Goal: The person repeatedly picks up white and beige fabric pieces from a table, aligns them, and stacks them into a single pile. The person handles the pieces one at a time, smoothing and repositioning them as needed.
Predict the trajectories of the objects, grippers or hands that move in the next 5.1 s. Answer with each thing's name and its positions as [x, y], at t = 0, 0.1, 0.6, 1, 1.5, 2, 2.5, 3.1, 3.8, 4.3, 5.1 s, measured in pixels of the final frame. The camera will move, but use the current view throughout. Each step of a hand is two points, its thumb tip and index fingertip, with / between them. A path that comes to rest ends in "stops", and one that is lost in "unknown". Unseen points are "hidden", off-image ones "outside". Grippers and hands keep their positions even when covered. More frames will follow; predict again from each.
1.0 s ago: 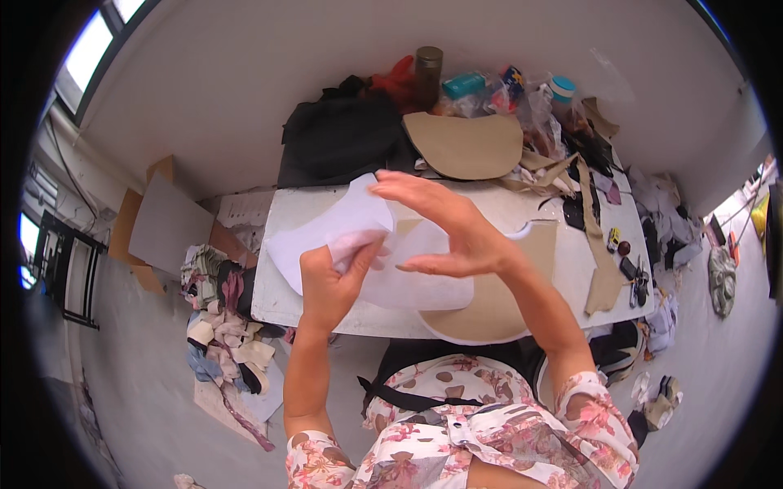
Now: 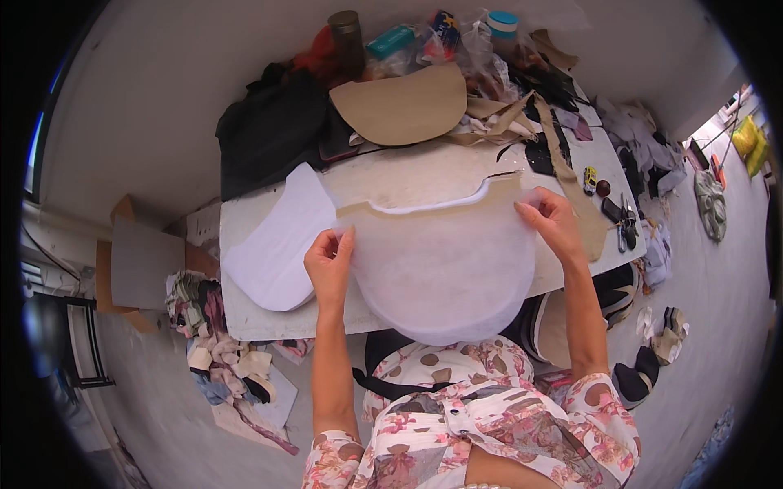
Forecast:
beige fabric piece: [401, 108] [401, 108] [401, 108] [401, 108] [401, 108] [404, 103] [399, 145] [378, 142] [435, 265] stops
left hand: [348, 230]/[349, 236] [350, 225]/[347, 233] [348, 220]/[341, 229] [392, 239]/[371, 206] [412, 256]/[392, 214] [327, 211]/[324, 198] [340, 129]/[354, 136] [303, 125]/[304, 117] [309, 231]/[321, 220] [338, 228]/[344, 224] [351, 223]/[355, 227]
right hand: [517, 209]/[520, 213] [513, 203]/[519, 209] [502, 198]/[518, 201] [478, 233]/[486, 183] [472, 225]/[474, 186] [389, 127]/[391, 124] [401, 158]/[392, 154] [467, 115]/[465, 108] [547, 178]/[533, 172] [518, 189]/[514, 190] [506, 189]/[513, 194]

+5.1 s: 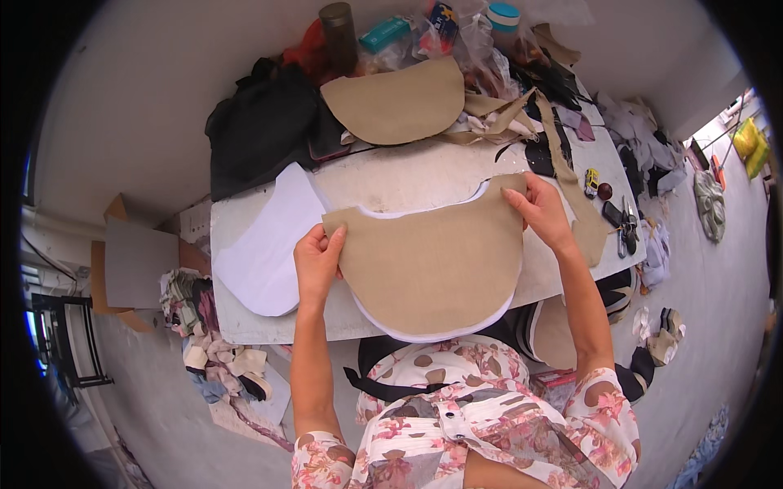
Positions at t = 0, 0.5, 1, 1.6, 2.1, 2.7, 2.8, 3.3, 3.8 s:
thin white fabric piece: [269, 249] [269, 249] [269, 249] [269, 249] [269, 249] [269, 249] [269, 249] [276, 241] [278, 180]
left hand: [342, 227]/[346, 230] [343, 226]/[342, 229] [346, 223]/[345, 226] [334, 225]/[327, 221] [416, 272]/[397, 227] [345, 283]/[324, 252] [291, 295]/[282, 274] [227, 298]/[224, 286] [264, 282]/[243, 272]
right hand: [504, 192]/[511, 197] [494, 237]/[498, 224] [467, 331]/[463, 323] [457, 333]/[460, 312] [460, 271]/[458, 218] [388, 255]/[381, 235] [312, 282]/[310, 271] [275, 269]/[277, 269] [286, 150]/[282, 156]

